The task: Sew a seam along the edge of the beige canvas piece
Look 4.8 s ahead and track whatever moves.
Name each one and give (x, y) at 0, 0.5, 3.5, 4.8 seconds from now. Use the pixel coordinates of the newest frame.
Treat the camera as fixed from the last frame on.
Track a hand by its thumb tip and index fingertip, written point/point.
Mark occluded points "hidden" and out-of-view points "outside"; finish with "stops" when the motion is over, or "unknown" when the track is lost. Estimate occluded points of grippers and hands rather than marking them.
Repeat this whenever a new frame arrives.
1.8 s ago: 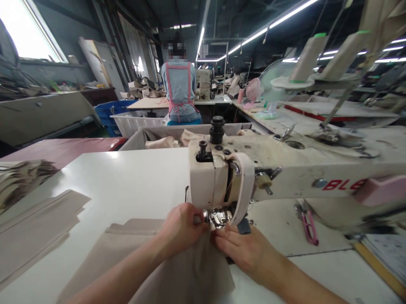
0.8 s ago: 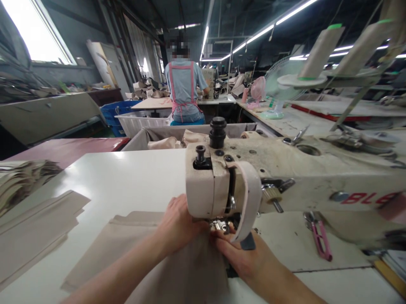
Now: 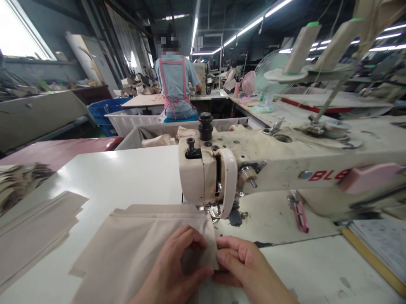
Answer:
beige canvas piece: (145, 252) (146, 254) (194, 259) (170, 254)
left hand: (210, 266)/(204, 252) (207, 266)/(215, 268) (186, 231)/(182, 218) (214, 238)/(217, 249)
right hand: (212, 250)/(205, 247) (202, 262)/(201, 266) unknown

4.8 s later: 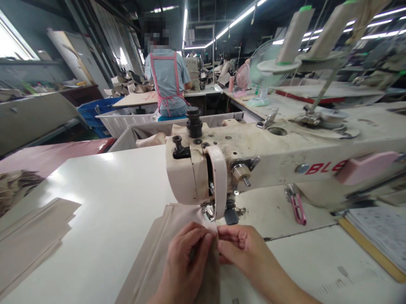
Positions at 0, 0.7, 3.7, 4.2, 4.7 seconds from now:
beige canvas piece: (166, 258) (173, 273) (170, 237) (169, 221) (168, 200)
left hand: (212, 238)/(215, 248) (202, 222)/(201, 228) (206, 270)/(213, 245) (197, 281)/(206, 273) (190, 236)/(207, 231)
right hand: (213, 246)/(203, 244) (207, 286)/(198, 245) unknown

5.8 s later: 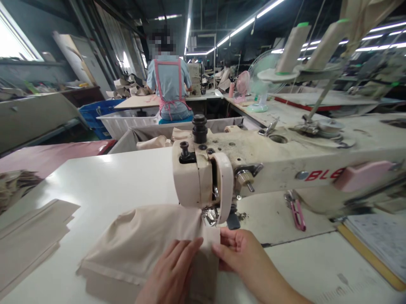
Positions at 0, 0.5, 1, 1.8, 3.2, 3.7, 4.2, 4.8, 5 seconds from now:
beige canvas piece: (151, 245) (148, 242) (139, 249) (140, 245) (139, 233) (137, 233) (137, 233) (138, 226) (137, 227)
left hand: (192, 260)/(206, 238) (205, 227)/(204, 235) (197, 222)/(200, 226) (199, 208)/(201, 212) (205, 233)/(208, 236) (200, 227)/(206, 235) (202, 226)/(206, 236) (199, 223)/(203, 232) (200, 223)/(202, 232)
right hand: (207, 248)/(203, 243) (211, 251)/(206, 240) (215, 245)/(202, 227) (215, 240)/(203, 234) (226, 246)/(206, 238) (229, 252)/(209, 239) (230, 249)/(208, 235) (230, 245)/(205, 226) (232, 242)/(213, 235)

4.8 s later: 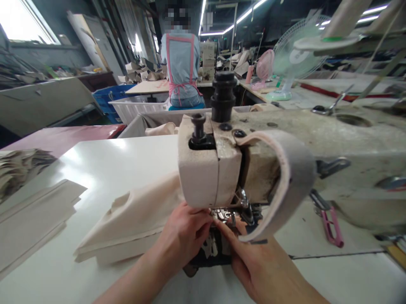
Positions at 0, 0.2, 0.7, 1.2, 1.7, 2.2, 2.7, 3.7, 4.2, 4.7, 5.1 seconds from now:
left hand: (206, 220)/(211, 231) (207, 221)/(209, 232) (207, 219)/(211, 226) (209, 219)/(214, 225) (207, 220)/(213, 226) (207, 219)/(211, 228) (207, 219)/(211, 228) (205, 217)/(210, 222) (203, 215)/(209, 224) (204, 208)/(206, 210) (204, 209)/(207, 213)
right hand: (241, 250)/(214, 226) (244, 248)/(221, 236) (243, 246)/(214, 222) (247, 248)/(220, 227) (244, 247)/(213, 221) (244, 247)/(216, 225) (245, 244)/(215, 221) (249, 245)/(224, 229) (249, 247)/(232, 242) (251, 248)/(232, 241) (249, 252)/(226, 238)

